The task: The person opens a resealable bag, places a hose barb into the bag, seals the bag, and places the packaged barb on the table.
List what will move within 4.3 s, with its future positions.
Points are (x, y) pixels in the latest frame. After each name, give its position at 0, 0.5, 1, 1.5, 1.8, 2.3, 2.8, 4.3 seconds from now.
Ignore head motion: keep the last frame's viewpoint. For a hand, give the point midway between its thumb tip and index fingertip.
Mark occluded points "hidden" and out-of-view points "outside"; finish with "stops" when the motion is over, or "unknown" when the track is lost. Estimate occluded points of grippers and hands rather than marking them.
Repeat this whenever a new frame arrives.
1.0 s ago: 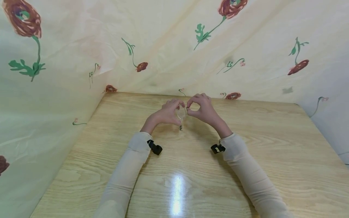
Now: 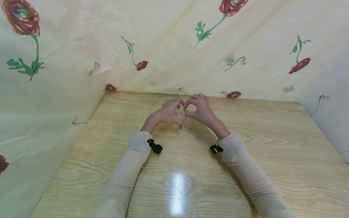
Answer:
right hand: (190, 109) (189, 111) (189, 112) (189, 112) (189, 112) (189, 111) (191, 110) (189, 125)

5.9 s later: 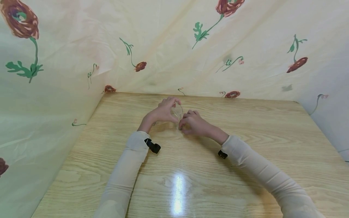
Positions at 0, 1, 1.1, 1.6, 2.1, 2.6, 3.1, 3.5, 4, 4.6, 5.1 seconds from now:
small metal hose barb: (180, 129) (181, 131) (181, 131) (181, 131) hidden hidden hidden hidden hidden hidden (184, 109)
right hand: (187, 132) (187, 133) (187, 133) (188, 133) (190, 133) (190, 130) (191, 126) (192, 121) (193, 115) (192, 111) (191, 109)

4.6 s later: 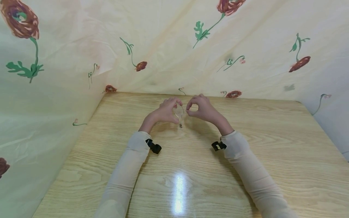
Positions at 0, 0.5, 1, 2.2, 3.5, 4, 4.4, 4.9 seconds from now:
right hand: (193, 111) (192, 109) (190, 108) (188, 109) (186, 109) (188, 109) (190, 108) (193, 112)

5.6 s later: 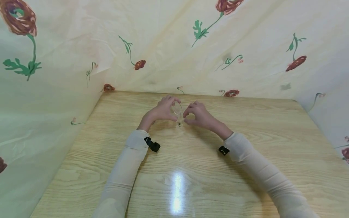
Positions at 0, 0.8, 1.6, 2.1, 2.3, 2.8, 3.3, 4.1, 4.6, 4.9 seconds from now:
right hand: (190, 119) (186, 126) (187, 129) (187, 130) (188, 130) (189, 131) (192, 129) (193, 120) (194, 114) (194, 112)

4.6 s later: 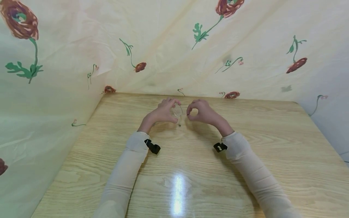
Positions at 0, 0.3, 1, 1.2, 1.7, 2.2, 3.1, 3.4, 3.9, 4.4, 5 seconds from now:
right hand: (194, 116) (194, 113) (191, 111) stops

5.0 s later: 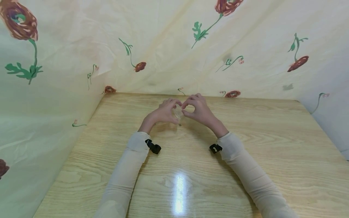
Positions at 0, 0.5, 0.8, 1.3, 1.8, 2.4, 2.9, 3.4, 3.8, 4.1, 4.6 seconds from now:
right hand: (188, 110) (193, 112) (193, 114) (191, 119) (189, 123) (187, 126) (187, 127) (187, 129) stops

